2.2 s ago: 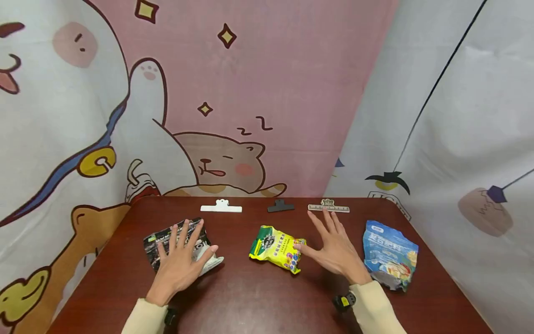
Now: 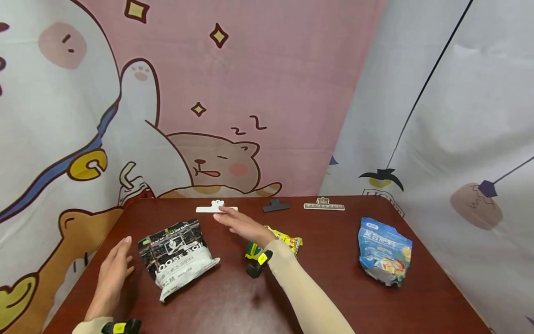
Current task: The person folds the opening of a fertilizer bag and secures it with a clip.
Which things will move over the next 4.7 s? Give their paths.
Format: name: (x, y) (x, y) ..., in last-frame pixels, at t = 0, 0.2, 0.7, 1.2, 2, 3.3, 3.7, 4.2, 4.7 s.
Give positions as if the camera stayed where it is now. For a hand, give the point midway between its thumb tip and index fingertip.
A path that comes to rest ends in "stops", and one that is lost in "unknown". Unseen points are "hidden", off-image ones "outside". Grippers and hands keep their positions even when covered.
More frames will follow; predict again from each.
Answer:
black and white fertilizer bag: (178, 258) (178, 258) (178, 258) (178, 258) (179, 258) (179, 255) (182, 252) (184, 248) (192, 243)
left hand: (128, 237) (124, 240) (121, 248) (126, 250) (141, 251) (143, 241) (145, 235) (152, 228) (162, 222)
right hand: (222, 213) (218, 211) (207, 210) (202, 216) (200, 228) (201, 219) (204, 216) (212, 214) (223, 218)

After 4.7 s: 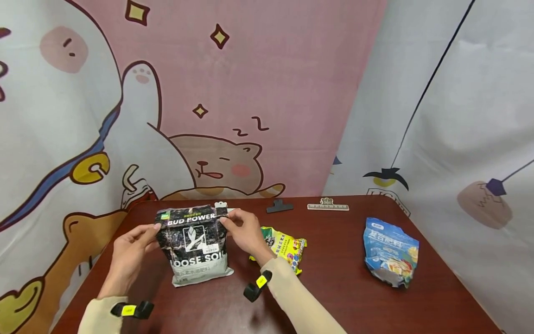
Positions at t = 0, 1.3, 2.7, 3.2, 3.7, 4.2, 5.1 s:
black and white fertilizer bag: (195, 247) (195, 250) (197, 257) stops
left hand: (165, 225) (160, 226) (169, 236) (173, 236) (187, 238) (198, 239) (195, 239)
right hand: (227, 220) (229, 226) (224, 236) (223, 237) (209, 237) (199, 238) (202, 238)

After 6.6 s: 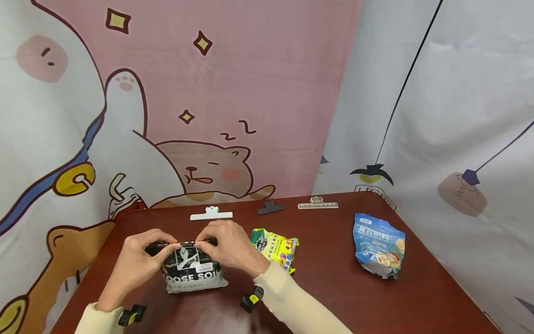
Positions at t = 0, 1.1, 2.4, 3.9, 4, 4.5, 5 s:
left hand: (183, 247) (175, 247) (163, 244) stops
right hand: (201, 245) (210, 245) (222, 242) (228, 230) (230, 225) (228, 213) (219, 209)

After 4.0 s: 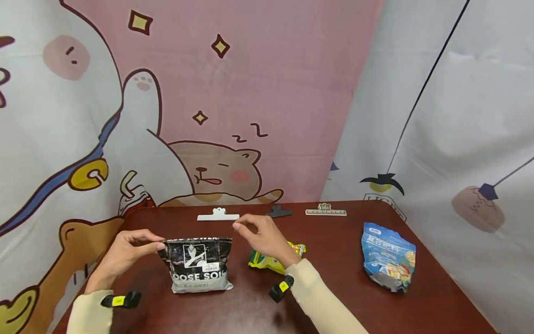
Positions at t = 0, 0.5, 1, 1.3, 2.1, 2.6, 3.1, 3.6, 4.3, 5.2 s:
right hand: (238, 227) (236, 215) (227, 210) (225, 211) (221, 212) (220, 213) (220, 213) (219, 213) (220, 214) (224, 211)

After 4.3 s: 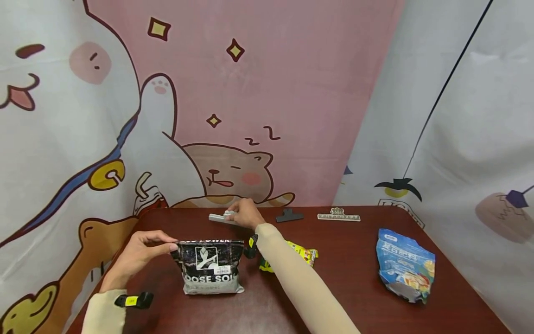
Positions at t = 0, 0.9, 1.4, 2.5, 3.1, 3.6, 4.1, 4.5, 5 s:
white bag clip: (228, 218) (229, 217) (232, 214) (230, 217) (224, 226) (220, 232) (215, 237) (210, 239) (204, 241)
right hand: (231, 217) (235, 214) (239, 210) (239, 213) (234, 221) (230, 227) (224, 232) (218, 233) (212, 234)

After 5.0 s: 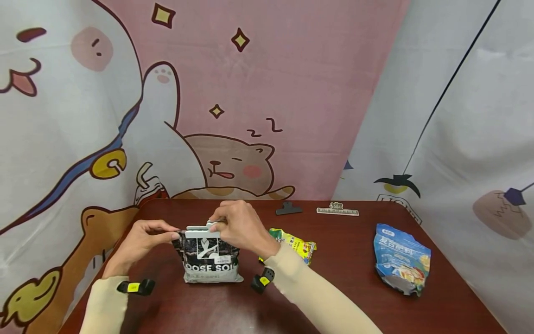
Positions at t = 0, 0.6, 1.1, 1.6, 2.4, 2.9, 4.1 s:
left hand: (182, 234) (181, 235) (178, 236) (178, 236) (178, 235) (181, 233) (190, 226)
right hand: (214, 226) (208, 228) (203, 228) (203, 231) (226, 210) (234, 228) (239, 224)

